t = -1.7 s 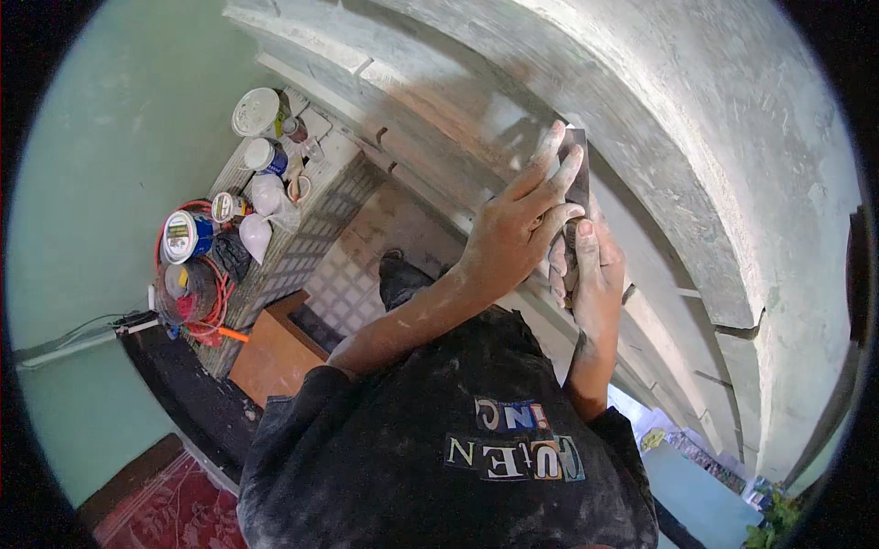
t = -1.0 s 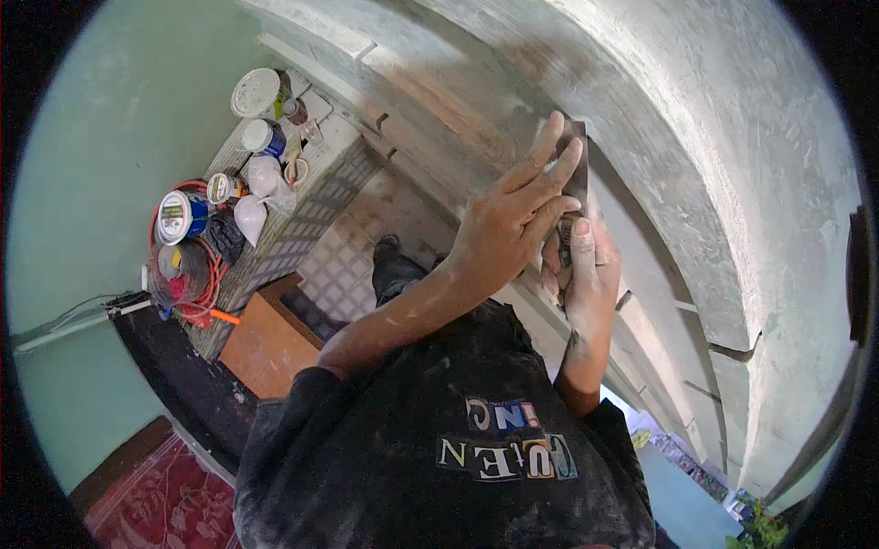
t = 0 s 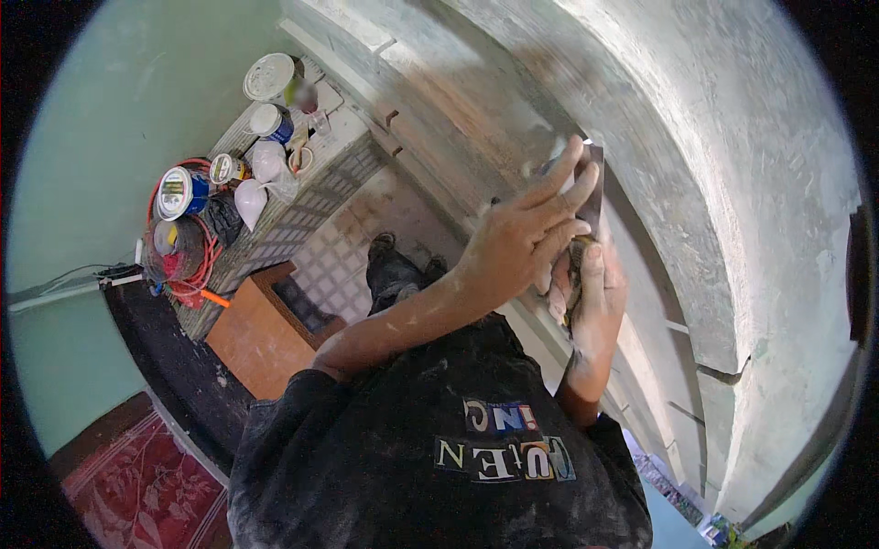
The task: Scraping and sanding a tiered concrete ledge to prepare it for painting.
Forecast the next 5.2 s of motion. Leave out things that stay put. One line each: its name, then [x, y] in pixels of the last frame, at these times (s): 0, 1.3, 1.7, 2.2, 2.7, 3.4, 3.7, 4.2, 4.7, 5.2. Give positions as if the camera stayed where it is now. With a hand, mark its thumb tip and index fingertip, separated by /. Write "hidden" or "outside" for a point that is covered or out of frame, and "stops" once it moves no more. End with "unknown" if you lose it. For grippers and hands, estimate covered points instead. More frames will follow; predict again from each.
metal putty knife with black and yellow handle: [588, 226] [587, 210] [522, 98] [519, 198] [508, 221] [407, 65] [385, 45] [394, 32] stops
rolled strip of sandpaper: hidden hidden hidden hidden hidden [363, 80] [345, 61] [357, 50] [356, 43] [357, 43]
left hand: [578, 220]/[593, 163] [580, 212]/[591, 149] [521, 99]/[511, 36] [495, 98]/[492, 44] [504, 199]/[560, 196] [391, 65]/[387, 25] [382, 46]/[373, 3] [391, 39]/outside [386, 27]/outside [390, 27]/outside
right hand: [592, 237]/[581, 202] [596, 221]/[581, 188] [537, 99]/[507, 99] [504, 211]/[514, 186] [493, 216]/[490, 221] [396, 84]/[416, 69] [383, 60]/[390, 47] [395, 42]/[394, 33] [389, 39]/[392, 32] [389, 47]/[407, 38]

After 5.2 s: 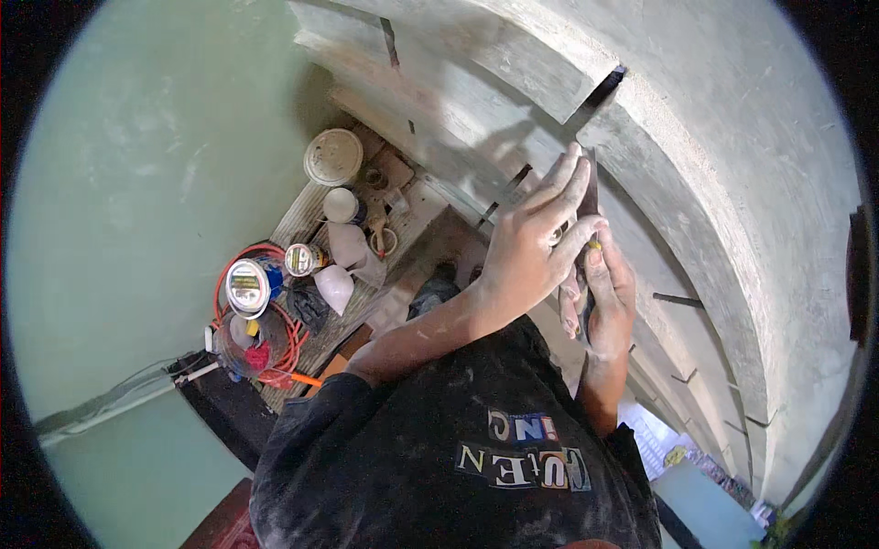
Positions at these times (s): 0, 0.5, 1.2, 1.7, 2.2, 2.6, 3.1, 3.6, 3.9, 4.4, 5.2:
metal putty knife with black and yellow handle: [591, 226] [586, 226] [555, 236] [543, 216] [540, 219] [555, 211] [555, 203] stops
rolled strip of sandpaper: [558, 233] [548, 228] [518, 195] [525, 173] [525, 170] hidden hidden hidden hidden hidden hidden
left hand: [587, 217]/[584, 162] [586, 224]/[587, 167] [564, 193]/[565, 169] [565, 155]/[571, 170] [562, 154]/[567, 169] [576, 171]/[566, 193] [569, 179]/[571, 181] stops
right hand: [592, 247]/[584, 210] [590, 250]/[583, 212] [560, 239]/[541, 232] [561, 182]/[540, 198] [558, 186]/[537, 194] [574, 190]/[552, 191] [570, 192]/[563, 192] [570, 191]/[568, 185] stops

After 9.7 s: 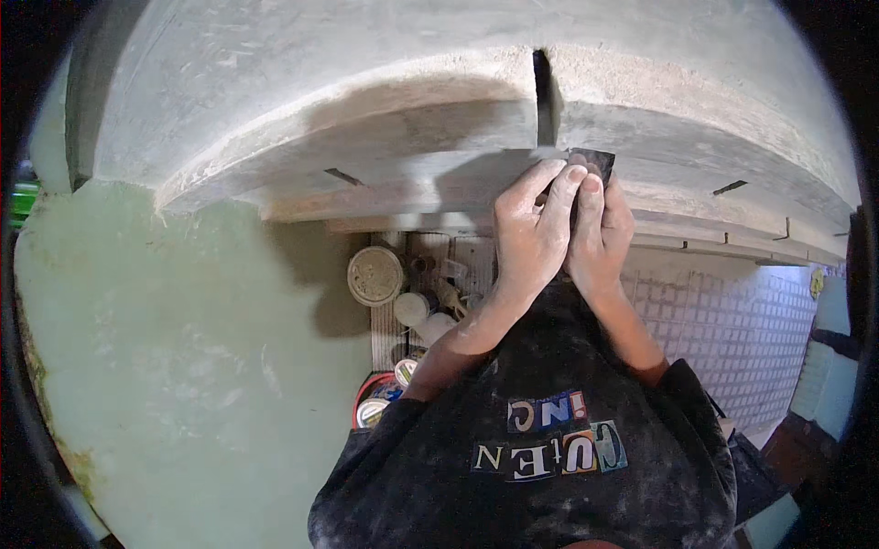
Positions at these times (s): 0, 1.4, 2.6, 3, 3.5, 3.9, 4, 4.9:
metal putty knife with black and yellow handle: [580, 195] [582, 200] [567, 242] [623, 236] [648, 240] [706, 244] [718, 239] [723, 224]
rolled strip of sandpaper: hidden hidden [528, 230] [564, 211] [602, 207] [548, 140] [561, 122] [562, 169]
left hand: [570, 172]/[571, 174] [576, 165]/[571, 175] [501, 238]/[477, 193] [554, 216]/[526, 164] [609, 223]/[553, 172] [566, 147]/[480, 117] [572, 122]/[482, 82] [560, 154]/[502, 135]
right hand: [585, 181]/[571, 166] [593, 182]/[579, 172] [537, 274]/[544, 230] [587, 263]/[599, 211] [622, 259]/[632, 214] [674, 243]/[679, 220] [691, 232]/[694, 220] [705, 216]/[701, 219]

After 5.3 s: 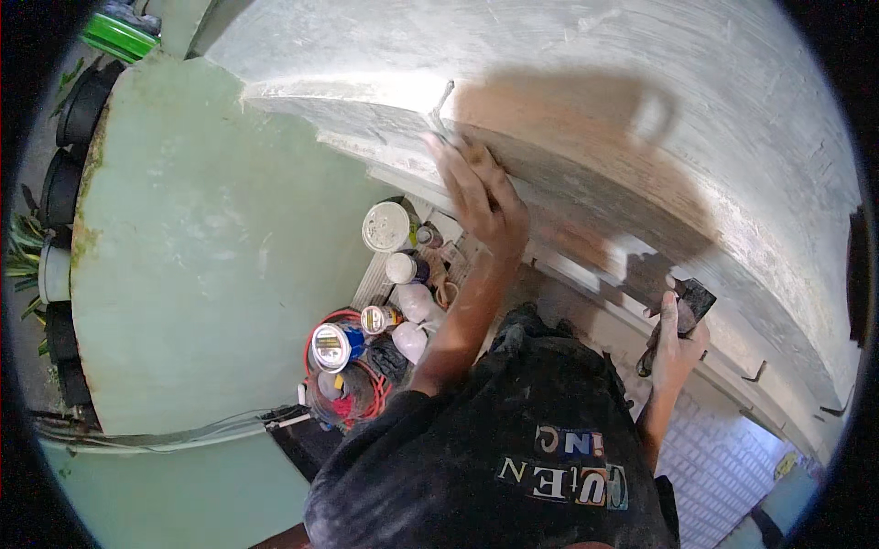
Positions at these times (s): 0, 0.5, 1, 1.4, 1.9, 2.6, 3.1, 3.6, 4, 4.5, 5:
metal putty knife with black and yellow handle: [681, 316] [674, 313] [636, 300] [561, 269] [596, 279] [618, 274] [631, 276] [633, 283] [624, 286] [608, 295] [619, 298]
rolled strip of sandpaper: [474, 165] [448, 128] [465, 223] [508, 240] [537, 258] [559, 261] [566, 260] [554, 259] [547, 263] [545, 269] [561, 263]
left hand: [487, 157]/[433, 131] [473, 150]/[415, 122] [432, 212]/[444, 168] [490, 224]/[503, 193] [530, 252]/[521, 225] [538, 272]/[535, 242] [550, 272]/[536, 249] [525, 272]/[516, 247] [507, 269]/[503, 236] [534, 274]/[533, 241] [550, 289]/[546, 262]
right hand: [666, 295]/[666, 283] [660, 291]/[658, 278] [613, 292]/[612, 288] [527, 271]/[535, 264] [558, 282]/[566, 256] [582, 277]/[592, 246] [596, 271]/[608, 239] [605, 266]/[612, 252] [606, 267]/[603, 268] [575, 291]/[579, 265] [593, 290]/[594, 252]

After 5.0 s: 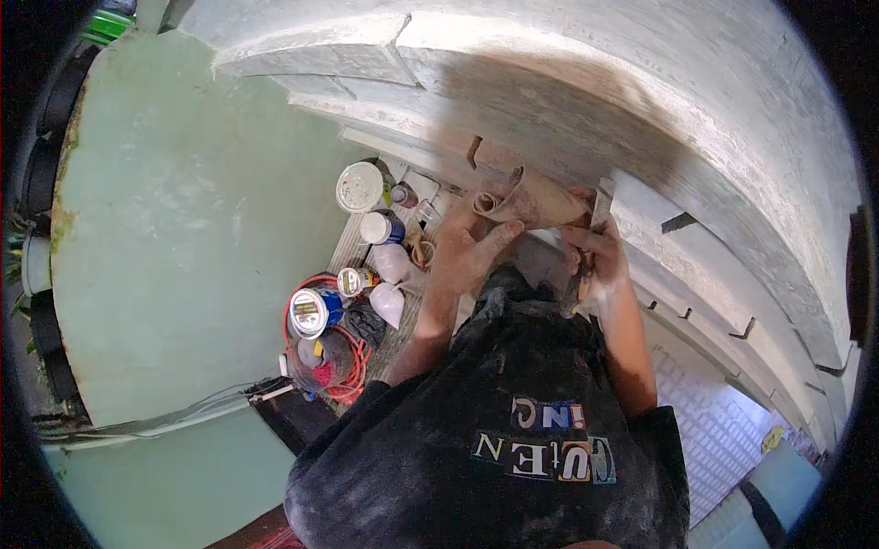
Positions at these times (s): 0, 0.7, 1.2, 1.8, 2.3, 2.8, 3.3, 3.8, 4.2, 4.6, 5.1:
metal putty knife with black and yellow handle: [595, 240] [590, 246] [579, 242] [585, 240] [575, 249] [598, 262] [534, 213] [478, 210] [485, 229] [532, 236] [596, 261]
rolled strip of sandpaper: [530, 202] [530, 218] [528, 196] [528, 194] [504, 201] [429, 133] [504, 149] [463, 168] [465, 178] [443, 161] [446, 116]
left hand: [518, 224]/[513, 198] [511, 230]/[513, 199] [527, 216]/[526, 182] [534, 213]/[531, 188] [513, 212]/[504, 185] [451, 144]/[421, 117] [494, 173]/[490, 134] [441, 170]/[454, 146] [462, 188]/[461, 155] [441, 149]/[449, 127] [467, 122]/[420, 90]
right hand: [567, 231]/[567, 194] [575, 226]/[561, 216] [547, 230]/[551, 203] [551, 224]/[551, 204] [542, 235]/[542, 215] [589, 238]/[587, 230] [495, 206]/[523, 189] [450, 205]/[473, 187] [452, 218]/[477, 199] [487, 207]/[504, 194] [579, 228]/[585, 222]

